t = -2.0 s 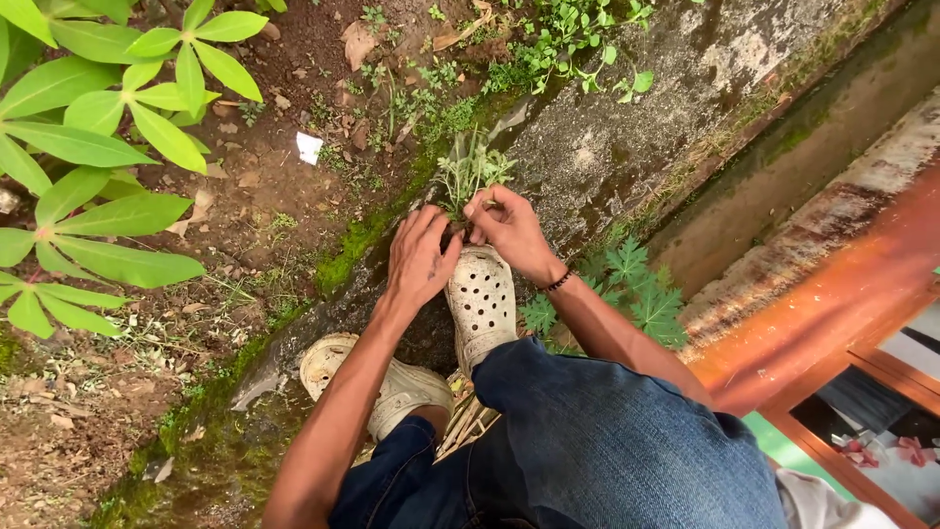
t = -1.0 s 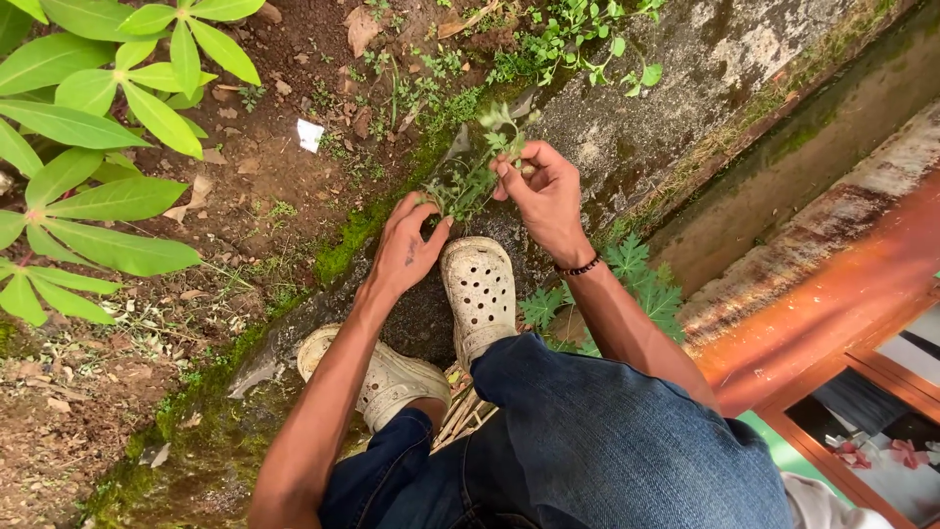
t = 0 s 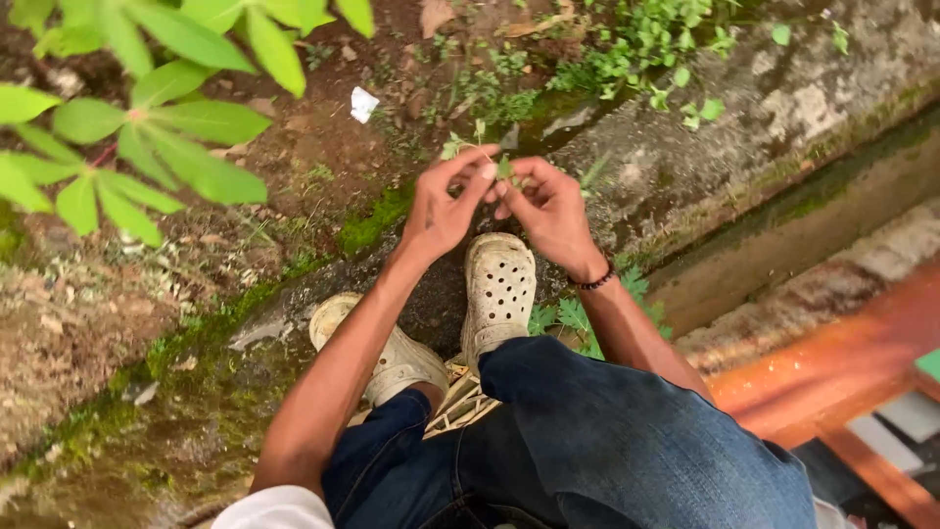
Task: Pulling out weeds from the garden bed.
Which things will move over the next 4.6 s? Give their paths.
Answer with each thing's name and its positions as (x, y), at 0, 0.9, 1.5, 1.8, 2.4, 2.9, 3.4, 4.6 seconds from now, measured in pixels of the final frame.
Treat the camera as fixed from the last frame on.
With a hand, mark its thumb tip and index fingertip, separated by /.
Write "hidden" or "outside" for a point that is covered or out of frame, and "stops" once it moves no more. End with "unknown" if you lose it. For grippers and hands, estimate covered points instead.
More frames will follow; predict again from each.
bunch of green weeds: (543, 176) (503, 231) (525, 183) stops
small leafy sprig: (464, 144) (334, 202) (206, 263) (210, 257) (260, 289) hidden hidden hidden
left hand: (491, 174)/(495, 153) (341, 232)/(346, 243) (181, 301)/(175, 322) (190, 298)/(199, 290) (242, 316)/(253, 306) (279, 202)/(301, 205) (278, 187)/(288, 166) (311, 178)/(313, 170)
right hand: (508, 183)/(505, 172) (467, 234)/(474, 206) (467, 204)/(474, 193) (447, 178)/(460, 159) (332, 110)/(337, 100) (320, 87)/(319, 76) (375, 171)/(369, 176) (354, 87)/(366, 67)

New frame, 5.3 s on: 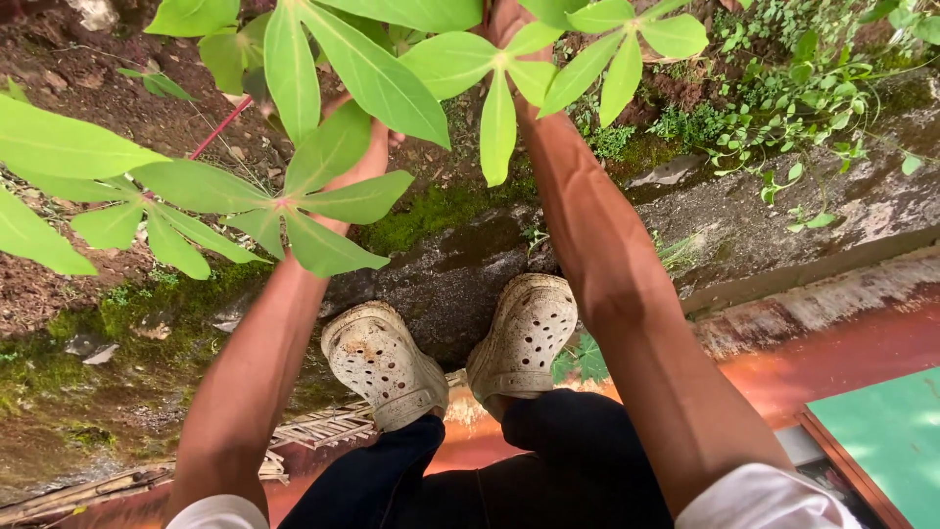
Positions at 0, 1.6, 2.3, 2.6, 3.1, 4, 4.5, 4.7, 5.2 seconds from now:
left hand: (381, 107)/(393, 101) (427, 41)/(435, 35) (463, 17)/outside unknown

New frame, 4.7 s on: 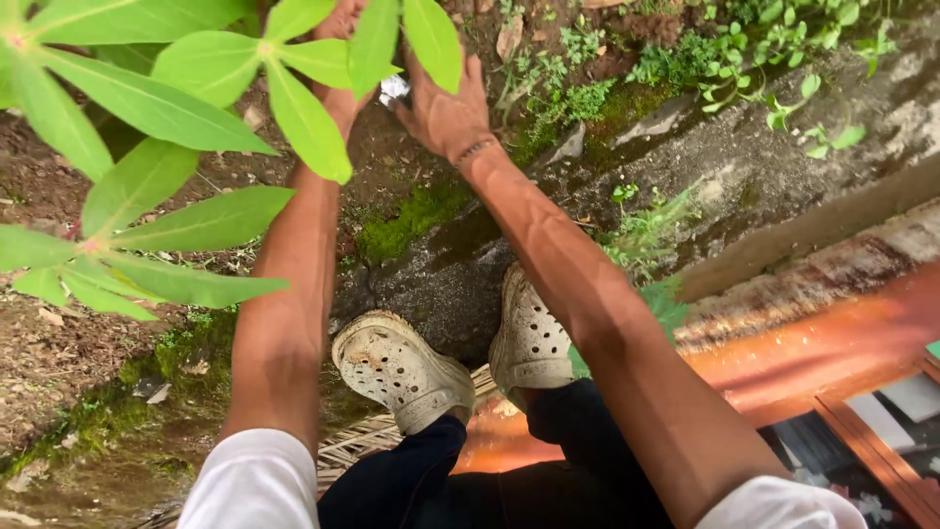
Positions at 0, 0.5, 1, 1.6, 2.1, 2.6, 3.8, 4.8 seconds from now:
bunch of green weeds: (646, 232) (646, 232) (646, 232) (646, 232) (646, 232) (646, 232) (628, 273) (655, 291)
left hand: (365, 10)/(374, 13) (382, 23)/outside (366, 20)/outside (378, 40)/(372, 14) (377, 35)/(366, 13) (437, 170)/(437, 168) (605, 298)/(616, 249) (645, 372)/(655, 308)
right hand: (393, 109)/(413, 38) (438, 78)/(423, 19) (420, 112)/(431, 47) (432, 87)/(436, 51) (880, 209)/(854, 161) (651, 281)/(667, 239) (660, 281)/(658, 260) (631, 254)/(627, 237)

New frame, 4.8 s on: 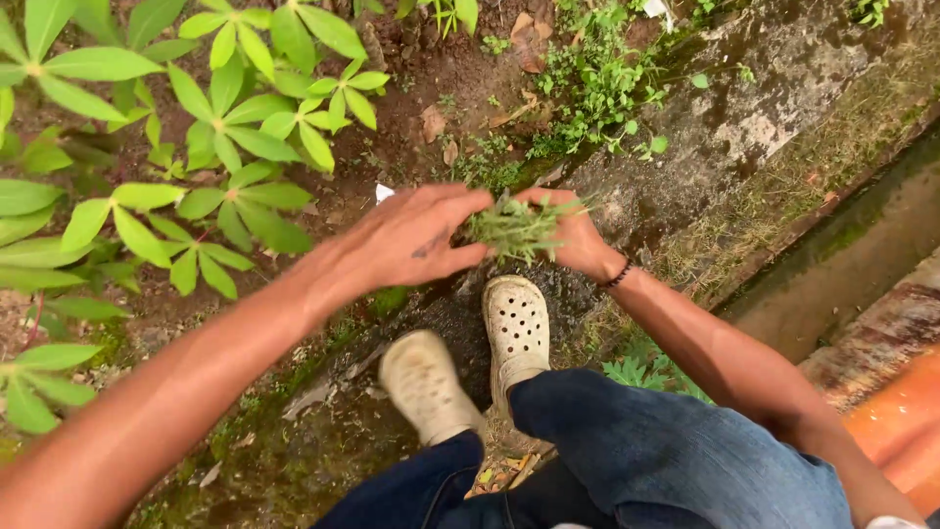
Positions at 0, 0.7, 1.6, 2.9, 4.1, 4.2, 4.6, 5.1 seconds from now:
bunch of green weeds: (514, 228) (533, 251) (517, 216) outside (514, 20) (519, 11) (542, 2) outside
left hand: (485, 259)/(487, 222) (492, 255)/(527, 205) (471, 236)/(496, 186) outside (499, 58)/(489, 10) (491, 58)/(485, 4) (504, 41)/outside (505, 39)/outside
right hand: (516, 221)/(509, 211) (553, 292)/(543, 279) (519, 303)/(545, 309) (692, 64)/(704, 55) unknown

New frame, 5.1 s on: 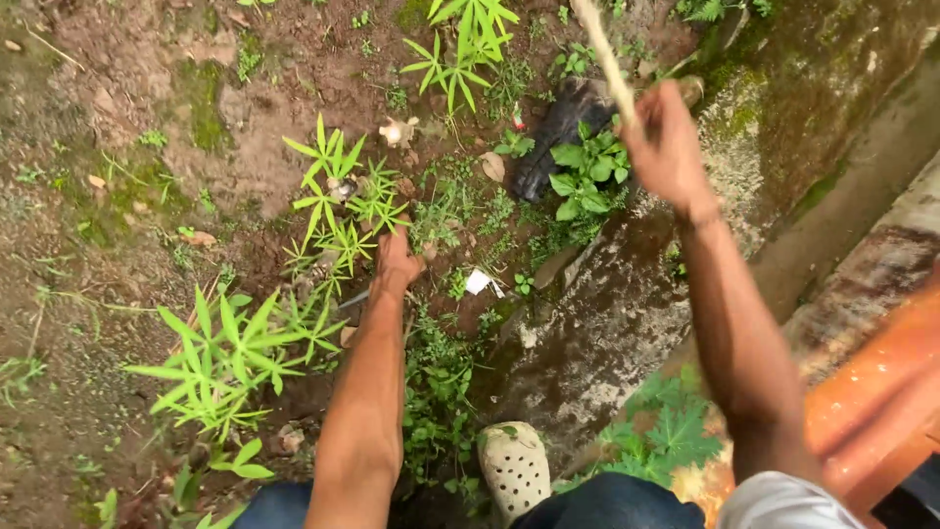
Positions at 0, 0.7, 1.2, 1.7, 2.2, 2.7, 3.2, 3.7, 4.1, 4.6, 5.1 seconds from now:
bunch of green weeds: (438, 213) (461, 317) outside (363, 528) outside outside outside outside outside outside outside
wooden stick: (605, 56) (417, 318) (358, 472) (370, 473) outside outside (287, 526) (305, 459) hidden hidden hidden
left hand: (421, 264)/(404, 224) (456, 335)/(423, 293) outside outside outside outside outside outside outside stops
right hand: (624, 129)/(639, 117) (468, 329)/(468, 318) (392, 446)/(388, 437) (410, 469)/(402, 450) outside/(354, 524) outside (313, 516)/(322, 499) (332, 452)/(318, 436) (300, 455)/(289, 442) (292, 451)/(300, 431) (292, 463)/(304, 451)

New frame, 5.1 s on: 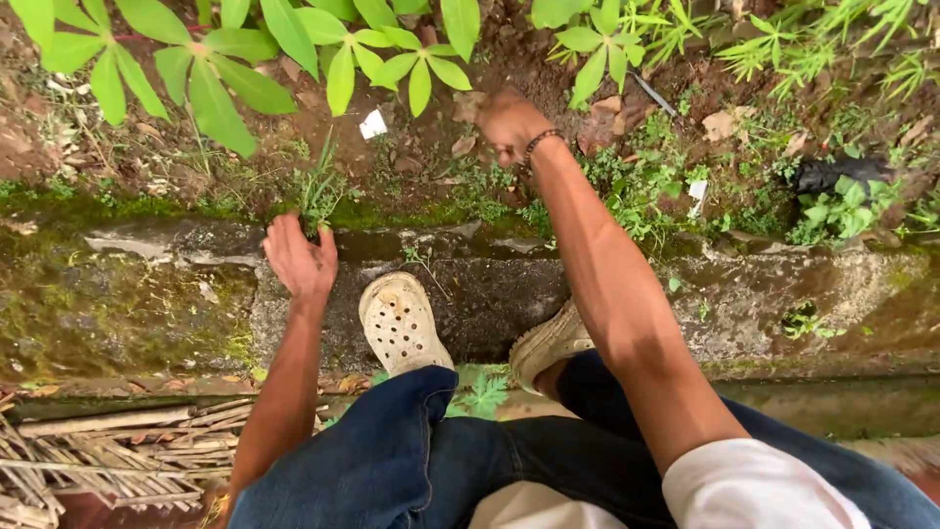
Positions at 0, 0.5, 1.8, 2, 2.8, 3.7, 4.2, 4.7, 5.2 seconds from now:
bunch of green weeds: (317, 194) (323, 180) (364, 158) (359, 160) (378, 141) (420, 140) (411, 138) (414, 144) (365, 172)
wooden stick: hidden (488, 122) (477, 123) (470, 108) (481, 136) (592, 144) stops
thin weed stem: hidden hidden hidden hidden hidden hidden (446, 175) (457, 169) (477, 150)
left hand: (323, 229)/(299, 214) (339, 206)/(331, 196) (384, 185)/(377, 178) (378, 189)/(367, 183) (397, 161)/(386, 159) (424, 183)/(422, 159) (407, 184)/(410, 161) (424, 192)/(414, 160) (390, 200)/(373, 167)
right hand: (480, 117)/(473, 119) (496, 146)/(486, 130) (495, 145)/(485, 129) (489, 137)/(489, 129) (502, 162)/(502, 155) (482, 156)/(468, 146) (463, 192)/(465, 182) (476, 173)/(477, 169) (494, 156)/(494, 154)

